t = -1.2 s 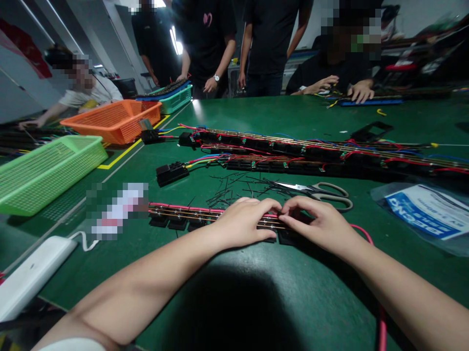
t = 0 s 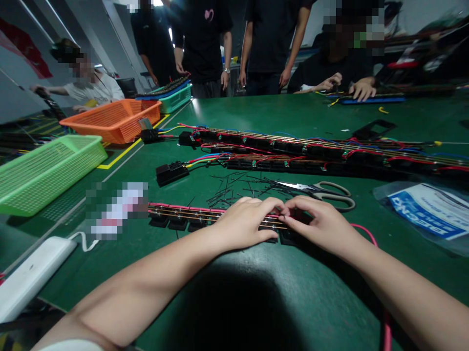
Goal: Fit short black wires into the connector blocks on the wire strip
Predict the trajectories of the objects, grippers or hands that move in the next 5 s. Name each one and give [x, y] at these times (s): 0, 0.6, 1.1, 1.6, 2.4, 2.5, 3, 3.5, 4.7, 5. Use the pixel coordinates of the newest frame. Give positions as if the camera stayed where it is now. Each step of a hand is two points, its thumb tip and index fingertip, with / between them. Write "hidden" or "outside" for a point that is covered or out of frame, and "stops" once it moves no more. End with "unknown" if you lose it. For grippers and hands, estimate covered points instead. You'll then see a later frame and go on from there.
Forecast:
left hand: [276, 237]/[284, 211] [277, 236]/[283, 215] [277, 236]/[282, 213] [277, 236]/[281, 214] [276, 234]/[282, 214] [276, 235]/[282, 214] [281, 215]/[279, 215] [280, 210]/[281, 212] stops
right hand: [283, 215]/[284, 218] [284, 213]/[288, 215] [284, 214]/[283, 217] [285, 214]/[285, 216] [292, 211]/[289, 213] [294, 210]/[290, 211] [288, 208]/[289, 207] [285, 213]/[286, 211] [280, 226]/[282, 220] [274, 233]/[282, 219]

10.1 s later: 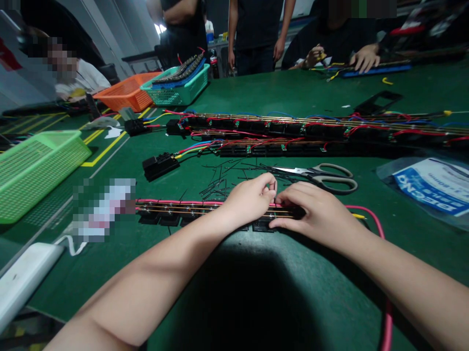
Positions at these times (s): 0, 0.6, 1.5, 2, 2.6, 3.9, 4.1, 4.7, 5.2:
short black wire: hidden hidden hidden hidden hidden hidden [205, 179] [250, 196] [267, 198]
left hand: [272, 192]/[275, 194] [272, 192]/[273, 194] [265, 175]/[266, 177] [206, 184]/[205, 188] [202, 190]/[203, 188] [202, 186]/[204, 185] [199, 182]/[199, 181] [245, 201]/[242, 207] [251, 203]/[250, 207]
right hand: [269, 225]/[279, 206] [269, 225]/[280, 207] [269, 225]/[280, 207] [269, 225]/[279, 208] [268, 224]/[280, 208] [270, 224]/[279, 207] [269, 224]/[279, 207] [270, 224]/[280, 209] [278, 207]/[279, 204]

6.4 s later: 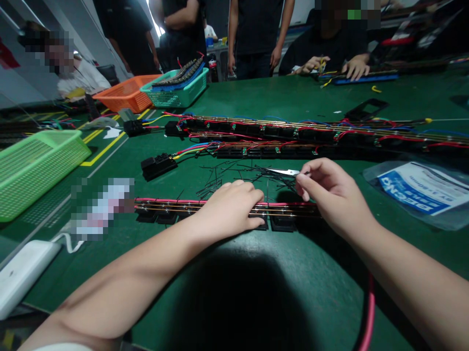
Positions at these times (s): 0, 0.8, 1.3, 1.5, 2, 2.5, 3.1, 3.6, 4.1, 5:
short black wire: [302, 175] [302, 176] [299, 178] [299, 177] [295, 181] [290, 188] [279, 202] [283, 201] [291, 199] [285, 207]
left hand: [263, 221]/[259, 205] [241, 217]/[241, 205] [277, 229]/[273, 203] [274, 224]/[274, 203] stops
right hand: [295, 175]/[302, 177] [296, 176]/[299, 179] [294, 180]/[295, 181] [294, 180]/[295, 181] [291, 182]/[292, 185] [287, 188]/[289, 190] [283, 205]/[279, 205] [289, 202]/[285, 202] [298, 201]/[294, 202] [290, 213]/[286, 214]

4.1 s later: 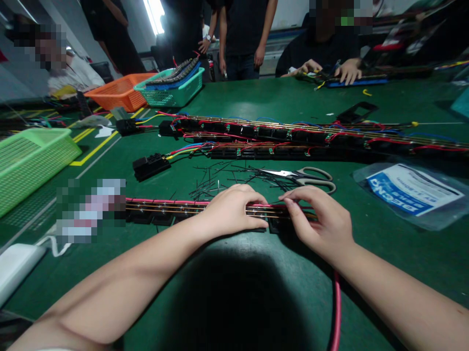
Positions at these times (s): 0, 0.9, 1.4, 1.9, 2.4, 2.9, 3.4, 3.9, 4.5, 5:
short black wire: [281, 200] [276, 207] [272, 213] hidden hidden hidden hidden hidden hidden hidden
left hand: [267, 224]/[268, 207] [267, 225]/[267, 207] [267, 224]/[267, 207] [267, 225]/[264, 210] [268, 226]/[265, 210] [266, 225]/[265, 209] [266, 226]/[271, 189] [266, 223]/[271, 197] [266, 224]/[273, 203] [266, 224]/[272, 203]
right hand: [288, 202]/[284, 202] [281, 213]/[276, 215] [277, 217]/[274, 223] [273, 218]/[271, 220] [274, 217]/[272, 221] [273, 216]/[269, 220] [273, 216]/[268, 216] [273, 215]/[267, 215] [276, 206]/[276, 208] [275, 205]/[277, 207]

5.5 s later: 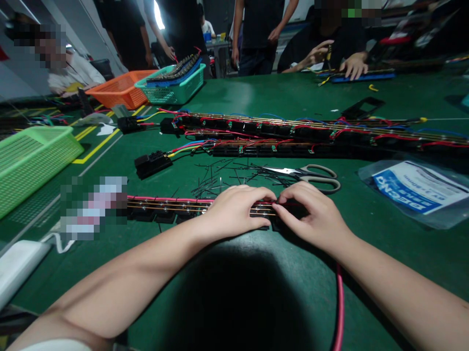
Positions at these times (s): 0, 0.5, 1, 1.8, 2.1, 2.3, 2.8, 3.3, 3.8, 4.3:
left hand: [269, 222]/[276, 201] [269, 222]/[276, 202] [268, 222]/[278, 202] [268, 221]/[277, 201] [268, 221]/[275, 201] [269, 221]/[276, 201] [268, 222]/[276, 200] [269, 222]/[275, 201] [268, 222]/[274, 201] [271, 199]/[272, 203]
right hand: [277, 204]/[281, 205] [277, 204]/[281, 205] [278, 202]/[281, 204] [282, 202]/[277, 206] [285, 201]/[279, 205] stops

